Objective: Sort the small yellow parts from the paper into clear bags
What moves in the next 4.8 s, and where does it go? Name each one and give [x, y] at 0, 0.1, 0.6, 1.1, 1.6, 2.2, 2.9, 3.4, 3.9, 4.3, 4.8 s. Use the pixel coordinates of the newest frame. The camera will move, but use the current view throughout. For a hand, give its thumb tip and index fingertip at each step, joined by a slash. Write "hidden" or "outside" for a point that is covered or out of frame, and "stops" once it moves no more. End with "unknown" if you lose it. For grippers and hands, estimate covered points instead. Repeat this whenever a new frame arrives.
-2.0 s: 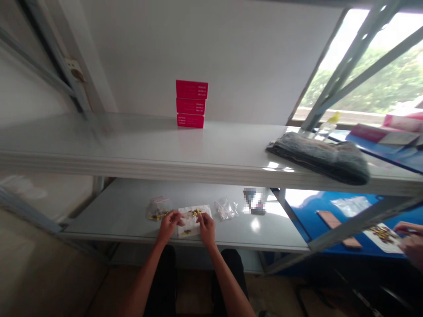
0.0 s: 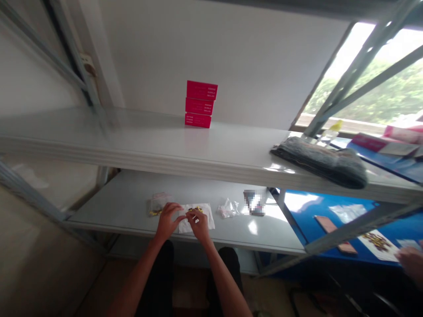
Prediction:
small clear zip bag: [185, 221] [185, 220] [185, 221] [183, 221] [180, 220] [182, 218] [182, 218] [181, 219] [177, 219] stops
left hand: [184, 215]/[182, 208] [182, 212]/[181, 212] [183, 216]/[183, 210] [183, 215]/[183, 209] [180, 212]/[181, 210] [180, 212]/[181, 208] [180, 212]/[181, 208] [180, 211]/[181, 208] stops
right hand: [188, 214]/[185, 216] [192, 211]/[188, 213] [192, 212]/[188, 212] [188, 213]/[183, 211] [190, 212]/[187, 214] [195, 208]/[191, 206] [193, 208]/[191, 211] [190, 207]/[186, 209] [192, 207]/[188, 207] [182, 209]/[179, 211] [193, 211]/[189, 214]

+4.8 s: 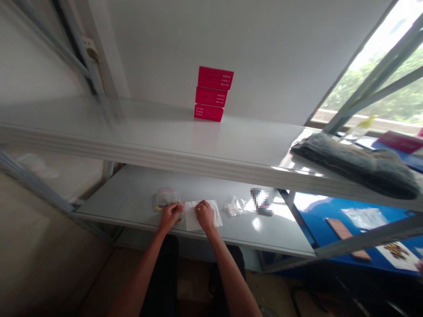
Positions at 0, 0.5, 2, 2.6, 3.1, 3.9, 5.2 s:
small clear zip bag: [182, 216] [183, 218] [197, 223] [196, 226] stops
left hand: [184, 206]/[185, 205] [186, 208]/[187, 206] [197, 213]/[197, 215] [195, 215]/[194, 216] [195, 215]/[194, 217] stops
right hand: [199, 208]/[195, 210] [189, 208]/[185, 208] [200, 214]/[199, 215] [198, 215]/[197, 217] [198, 215]/[197, 218] [198, 216]/[197, 218] [199, 216]/[199, 225]

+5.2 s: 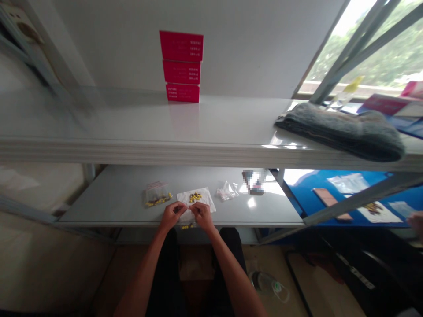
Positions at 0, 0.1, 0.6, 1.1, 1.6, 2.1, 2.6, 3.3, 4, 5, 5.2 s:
small clear zip bag: [188, 217] [188, 219] [188, 220] [189, 217] [162, 195] [159, 196] stops
small clear zip bag: hidden hidden hidden hidden hidden [228, 189] [210, 192] [184, 207] [184, 211] [182, 210] [181, 209]
left hand: [187, 207]/[186, 210] [189, 208]/[187, 211] [189, 207]/[187, 210] [186, 205]/[185, 207] [163, 185]/[162, 185] [166, 194]/[170, 189] [190, 203]/[192, 195] [182, 204]/[184, 199] [183, 204]/[184, 200] [180, 203]/[181, 199] [179, 202]/[180, 199]
right hand: [190, 206]/[191, 215] [191, 207]/[192, 215] [191, 207]/[188, 214] [195, 201]/[195, 211] [203, 198]/[196, 207] [223, 192]/[221, 189] [215, 194]/[210, 193] [194, 200]/[191, 200] [190, 204]/[185, 203] [185, 203]/[182, 205] [191, 198]/[186, 198]

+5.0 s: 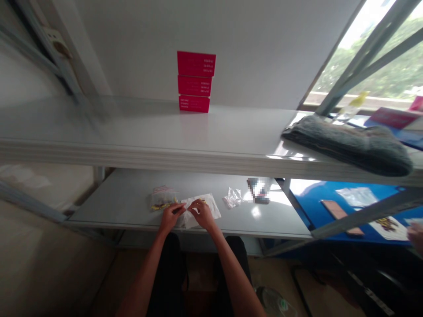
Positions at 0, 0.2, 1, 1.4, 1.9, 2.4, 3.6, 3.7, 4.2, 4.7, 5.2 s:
right hand: [190, 208]/[187, 210] [196, 204]/[191, 203] [196, 204]/[191, 203] [200, 204]/[196, 205] [199, 203]/[196, 204] [198, 201]/[195, 202] [194, 205]/[189, 205] [198, 203]/[194, 202] [195, 203]/[193, 204] [188, 209]/[185, 208] [208, 221]/[205, 225]

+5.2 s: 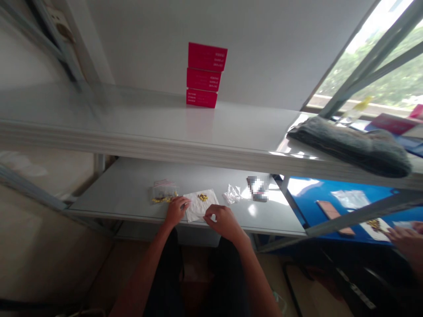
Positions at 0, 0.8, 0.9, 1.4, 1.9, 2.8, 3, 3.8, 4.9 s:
small clear zip bag: [186, 210] [197, 214] [197, 215] [196, 216] [197, 218] [197, 217] [196, 216] [196, 219] [165, 191]
left hand: [190, 204]/[193, 203] [197, 204]/[196, 206] [196, 203]/[194, 206] [196, 206]/[195, 207] [198, 208]/[196, 209] [197, 208]/[196, 210] [196, 207]/[194, 209] [197, 209]/[196, 211] [164, 182]/[161, 178]
right hand: [209, 215]/[206, 219] [202, 205]/[202, 203] [199, 205]/[199, 205] [200, 206]/[199, 208] [200, 207]/[200, 209] [200, 208]/[200, 211] [200, 207]/[199, 210] [200, 208]/[200, 216] [210, 202]/[204, 210]

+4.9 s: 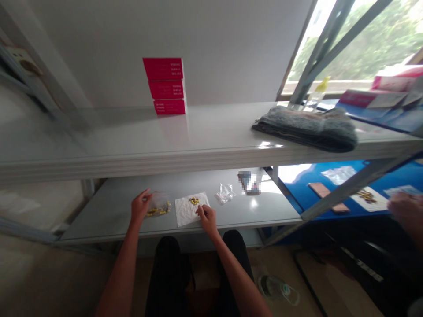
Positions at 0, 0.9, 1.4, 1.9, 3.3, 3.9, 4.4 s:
small clear zip bag: hidden [224, 195] [189, 209] [183, 208] [183, 213] stops
left hand: [152, 194]/[150, 191] [165, 204]/[163, 193] [186, 207]/[186, 209] [178, 209]/[178, 202] [183, 210]/[182, 208] stops
right hand: [200, 206]/[197, 216] [228, 195]/[224, 195] [195, 203]/[191, 203] [198, 204]/[194, 205] [192, 205]/[189, 206] stops

